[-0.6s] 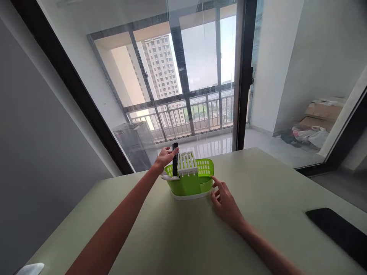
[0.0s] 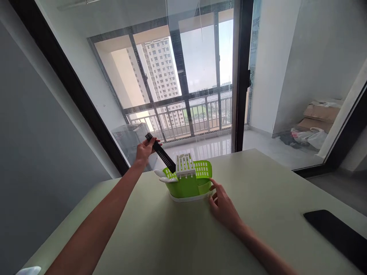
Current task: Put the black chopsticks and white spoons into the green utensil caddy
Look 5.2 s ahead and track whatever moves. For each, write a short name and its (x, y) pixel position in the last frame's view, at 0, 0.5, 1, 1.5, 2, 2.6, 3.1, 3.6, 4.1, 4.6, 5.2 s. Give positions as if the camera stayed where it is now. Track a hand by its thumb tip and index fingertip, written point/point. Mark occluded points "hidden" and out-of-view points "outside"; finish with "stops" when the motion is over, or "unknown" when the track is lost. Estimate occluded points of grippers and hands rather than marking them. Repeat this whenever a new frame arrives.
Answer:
bunch of black chopsticks: (161, 154) (113, 195) (85, 261) (80, 273) outside outside outside stops
bunch of white spoons: (165, 177) (165, 177) (165, 177) (165, 177) (165, 177) (165, 177) (165, 177) (169, 177) (166, 180) (162, 183) (167, 186)
left hand: (155, 136)/(156, 139) (110, 171)/(112, 171) (110, 218)/(111, 223) (117, 233)/(108, 234) (118, 235)/(106, 235) (118, 231)/(108, 231) (143, 186)/(142, 182) (172, 158)/(179, 160) (165, 163)/(171, 173) (158, 168)/(165, 173) (179, 190)/(177, 175)
right hand: (211, 196)/(209, 179) (210, 198)/(212, 181) (211, 198)/(216, 186) stops

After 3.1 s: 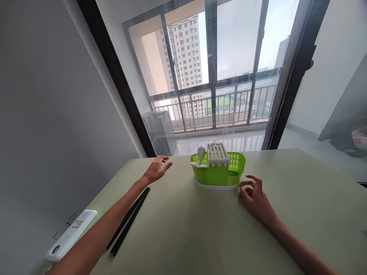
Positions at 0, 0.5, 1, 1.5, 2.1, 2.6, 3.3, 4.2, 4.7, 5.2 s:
bunch of white spoons: (200, 160) (201, 158) (199, 160) (194, 162) (200, 165) (197, 159) (191, 146) (157, 201) (157, 207) (162, 206)
left hand: (172, 163)/(170, 160) (204, 141)/(207, 145) (197, 144)/(199, 156) (189, 148)/(193, 155) (209, 172)/(206, 158) unknown

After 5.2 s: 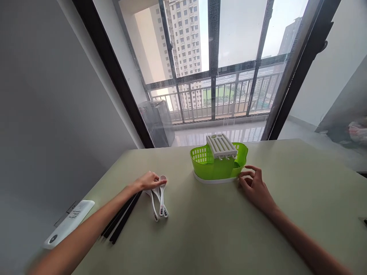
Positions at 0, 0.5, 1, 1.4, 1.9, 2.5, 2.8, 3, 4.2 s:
green utensil caddy: (218, 161) (218, 161) (218, 161) (218, 161) (205, 156) (164, 150) (156, 151) (154, 152) (157, 147)
left hand: (167, 181)/(153, 187) (168, 180)/(158, 181) (176, 162)/(172, 159) (248, 161)/(239, 143) (218, 147)/(217, 142) (164, 142)/(168, 135) (155, 143)/(157, 136) (154, 143)/(157, 137) (241, 191)/(240, 182)
right hand: (238, 176)/(245, 169) (239, 175)/(245, 169) (239, 175)/(244, 169) (239, 175)/(244, 168) (238, 175)/(242, 168) (238, 175)/(241, 168) (238, 176)/(241, 168) (238, 177)/(241, 169) (226, 193)/(228, 197)

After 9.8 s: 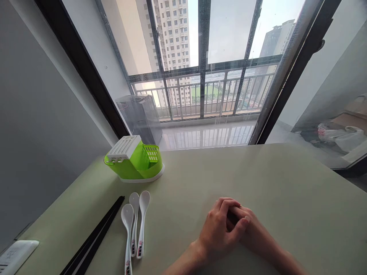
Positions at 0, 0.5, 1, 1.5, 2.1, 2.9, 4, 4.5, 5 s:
left hand: (247, 222)/(244, 208) (248, 222)/(244, 207) (247, 222)/(244, 207) (247, 222)/(244, 208) (246, 234)/(241, 211) outside/(68, 258) (79, 267)/(78, 236) (72, 272)/(78, 247) (66, 269)/(79, 248)
right hand: (223, 216)/(227, 224) (223, 217)/(227, 224) (223, 216)/(227, 224) (223, 218)/(227, 225) (223, 221)/(226, 229) (226, 220)/(219, 219) stops

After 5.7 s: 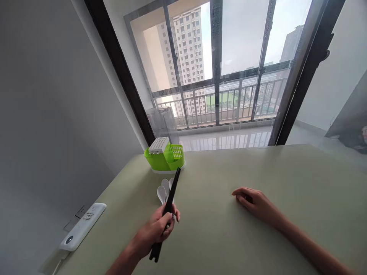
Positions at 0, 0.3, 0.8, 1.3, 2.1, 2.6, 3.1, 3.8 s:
bunch of black chopsticks: (167, 212) (205, 217) (212, 215) (215, 215) (213, 222) stops
bunch of white spoons: (165, 192) (165, 192) (165, 192) (165, 192) (165, 192) (167, 201) (169, 199) (169, 198)
left hand: (175, 219)/(177, 215) (214, 222)/(216, 218) (214, 221)/(213, 207) (217, 220)/(215, 207) (162, 194)/(156, 209) (175, 190)/(163, 201) (175, 197)/(169, 203) (170, 198)/(167, 205)

